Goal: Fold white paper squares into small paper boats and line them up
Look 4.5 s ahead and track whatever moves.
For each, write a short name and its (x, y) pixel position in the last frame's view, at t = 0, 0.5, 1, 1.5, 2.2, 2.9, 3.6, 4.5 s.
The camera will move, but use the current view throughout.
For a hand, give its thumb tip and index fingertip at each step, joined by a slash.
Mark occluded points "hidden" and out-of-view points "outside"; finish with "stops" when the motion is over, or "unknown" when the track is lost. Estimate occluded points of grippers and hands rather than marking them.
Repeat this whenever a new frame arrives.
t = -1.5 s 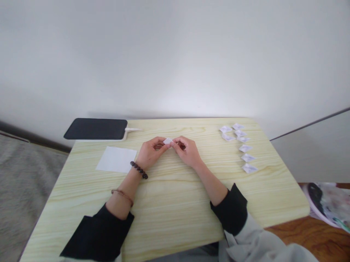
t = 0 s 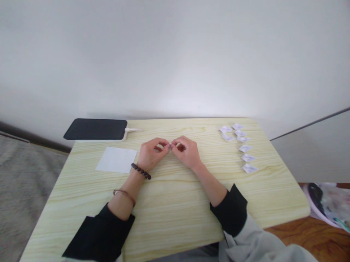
left hand: (170, 146)/(169, 145) (170, 145)/(171, 143) (168, 144)/(169, 144) (164, 138)/(165, 137) (170, 144)/(168, 143) (168, 143)/(167, 142) (169, 144)/(170, 140) (168, 146)/(170, 143)
right hand: (172, 146)/(172, 148) (173, 145)/(171, 146) (171, 144)/(170, 146) (177, 139)/(174, 139) (177, 138)/(174, 139) (172, 144)/(172, 144) (174, 139)/(175, 140) (173, 146)/(169, 144)

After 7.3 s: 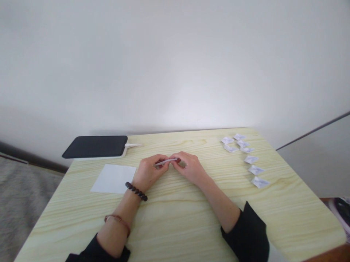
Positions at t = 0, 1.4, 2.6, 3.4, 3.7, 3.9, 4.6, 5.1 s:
left hand: (169, 162)/(170, 161) (165, 158)/(167, 154) (165, 161)/(171, 160) (165, 160)/(168, 161) (165, 161)/(168, 162) (167, 163)/(169, 163) stops

